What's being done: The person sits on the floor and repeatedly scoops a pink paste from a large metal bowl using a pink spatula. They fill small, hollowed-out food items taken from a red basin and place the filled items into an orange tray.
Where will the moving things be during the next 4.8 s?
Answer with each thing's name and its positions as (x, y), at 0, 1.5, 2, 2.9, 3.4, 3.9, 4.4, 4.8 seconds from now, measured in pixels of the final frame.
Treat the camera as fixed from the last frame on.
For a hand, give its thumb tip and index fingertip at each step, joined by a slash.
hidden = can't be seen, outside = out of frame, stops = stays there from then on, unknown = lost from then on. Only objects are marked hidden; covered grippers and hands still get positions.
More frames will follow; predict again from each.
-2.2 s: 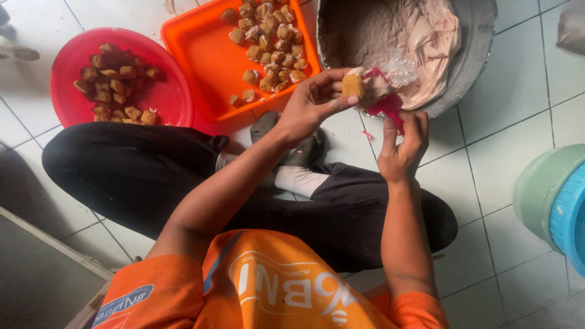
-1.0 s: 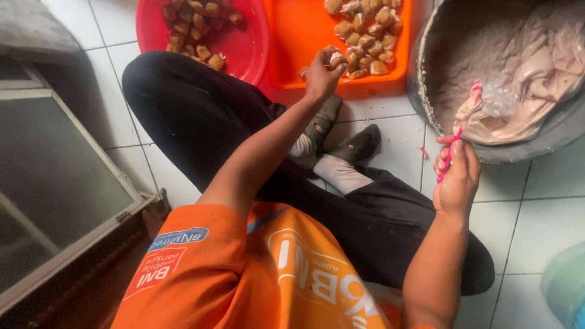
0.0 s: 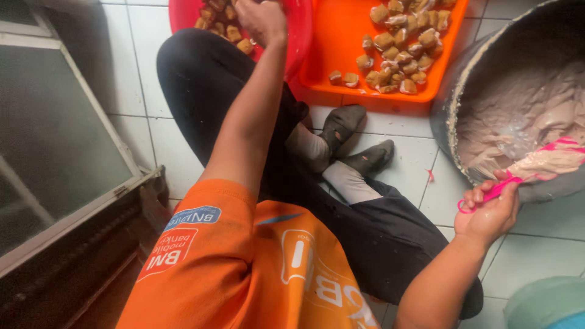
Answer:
pink spatula: (521, 176) (520, 170) (511, 194) (520, 200) (515, 192) (508, 189) (510, 194) (515, 206)
red plastic basin: (239, 20) (239, 20) (239, 20) (239, 20) outside outside (244, 13) (244, 13)
fried tofu piece: hidden hidden (468, 190) (487, 196) (487, 189) (480, 187) (481, 188) (474, 189)
right hand: (517, 184)/(499, 174) (513, 177)/(513, 174) (487, 187)/(489, 189) (492, 199)/(505, 198) (492, 194)/(502, 190) (487, 190)/(496, 187) (484, 193)/(495, 189) (480, 196)/(495, 197)

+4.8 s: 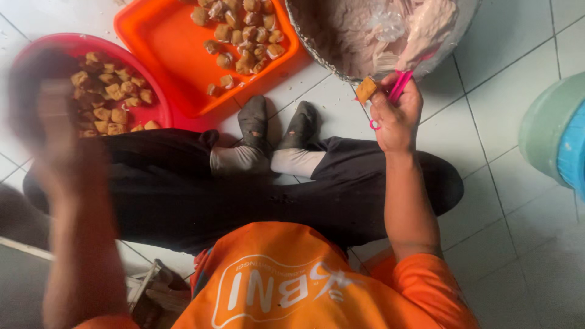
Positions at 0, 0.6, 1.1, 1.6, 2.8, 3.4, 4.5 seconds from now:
pink spatula: (405, 78) (368, 62) (324, 60) (357, 58) (369, 69) (377, 62) (356, 59)
fried tofu piece: (367, 90) (312, 123) (317, 105) (323, 84) (344, 95) (329, 81) (332, 38)
left hand: (159, 103)/(145, 70) (317, 126)/(315, 119) (310, 145)/(310, 150) (321, 94)/(326, 82) (341, 101)/(340, 100) (345, 86)/(347, 85) (334, 52)/(330, 37)
right hand: (374, 92)/(387, 83) (366, 71)/(363, 66) (334, 63)/(330, 59) (350, 78)/(348, 80) (361, 94)/(357, 91) (362, 80)/(363, 81) (369, 80)/(353, 84)

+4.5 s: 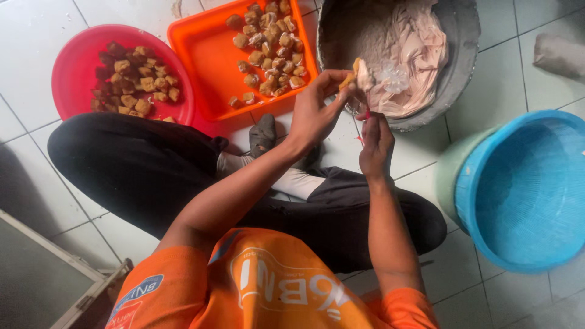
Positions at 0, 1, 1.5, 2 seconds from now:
pink spatula: (365, 102) (372, 107) (373, 115) (373, 115)
fried tofu piece: (347, 81) (224, 77) (229, 82) (229, 82)
left hand: (349, 89)/(348, 77) (225, 50)/(216, 53) (169, 1)/outside (266, 181)/(284, 160)
right hand: (374, 119)/(360, 121) (368, 116)/(379, 103) (561, 157)/outside outside

